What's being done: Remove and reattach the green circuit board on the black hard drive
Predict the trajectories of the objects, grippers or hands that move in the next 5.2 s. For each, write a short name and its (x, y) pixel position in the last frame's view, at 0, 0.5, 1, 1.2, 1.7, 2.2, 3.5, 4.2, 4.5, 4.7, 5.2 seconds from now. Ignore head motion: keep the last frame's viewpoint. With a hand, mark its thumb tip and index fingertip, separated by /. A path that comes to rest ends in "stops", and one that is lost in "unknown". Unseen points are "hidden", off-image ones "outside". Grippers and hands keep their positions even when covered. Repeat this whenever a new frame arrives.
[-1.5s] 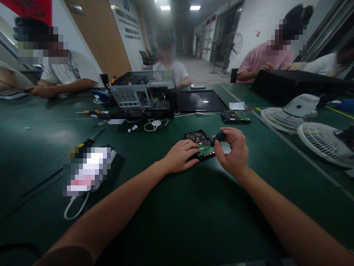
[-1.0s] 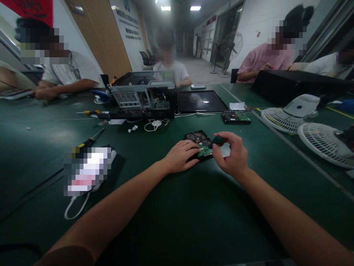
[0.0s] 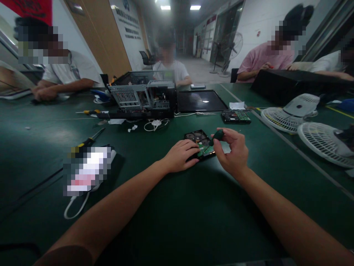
dark green-handled screwdriver: (218, 136) (216, 137) (215, 138) (225, 137) (263, 133) (244, 137) (244, 139) (223, 146) stops
right hand: (215, 143)/(222, 131) (213, 145)/(218, 128) (211, 144)/(218, 129) (218, 142)/(231, 126) (259, 131)/(261, 125) (239, 136)/(242, 131) (238, 138)/(240, 137) (215, 147)/(215, 148) stops

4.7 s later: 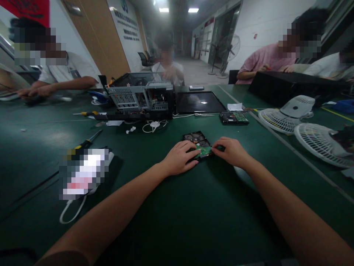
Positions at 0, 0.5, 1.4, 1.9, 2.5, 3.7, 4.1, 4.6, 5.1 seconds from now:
dark green-handled screwdriver: (220, 148) (221, 147) (229, 135) (227, 136) (226, 137) (223, 140) (223, 140) (222, 139) (223, 136)
left hand: (197, 162)/(201, 151) (197, 162)/(201, 151) (197, 162)/(201, 152) (197, 162)/(202, 152) (197, 162)/(200, 150) (189, 153)/(196, 151) stops
right hand: (213, 149)/(213, 150) (214, 148)/(213, 149) (229, 127)/(227, 132) (224, 131)/(224, 133) (224, 130)/(222, 131) (228, 133)/(219, 138) (228, 134)/(218, 135) (227, 131)/(219, 136) (229, 128)/(220, 130)

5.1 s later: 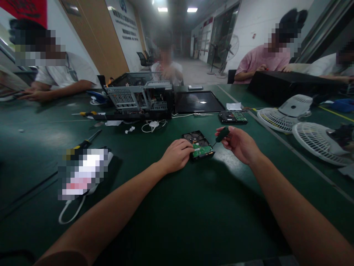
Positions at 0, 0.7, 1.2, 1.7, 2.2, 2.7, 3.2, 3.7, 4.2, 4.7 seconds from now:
right hand: (228, 127)/(219, 129) (230, 127)/(219, 129) (229, 132)/(224, 133) (229, 133)/(221, 136) (228, 127)/(218, 129) (230, 126)/(224, 127) (230, 130)/(224, 131) (229, 129)/(220, 133) stops

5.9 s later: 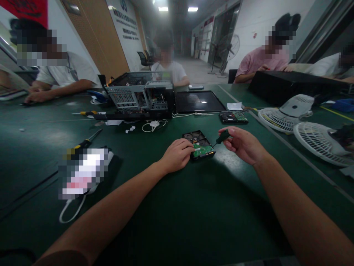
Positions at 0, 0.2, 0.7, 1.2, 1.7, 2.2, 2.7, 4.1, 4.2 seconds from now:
left hand: (190, 153)/(196, 151) (190, 154)/(196, 151) (190, 153)/(196, 151) (190, 153)/(196, 151) (190, 154)/(196, 151) (193, 156)/(197, 151) (195, 160)/(196, 151) (193, 157)/(195, 147) (193, 157)/(195, 147)

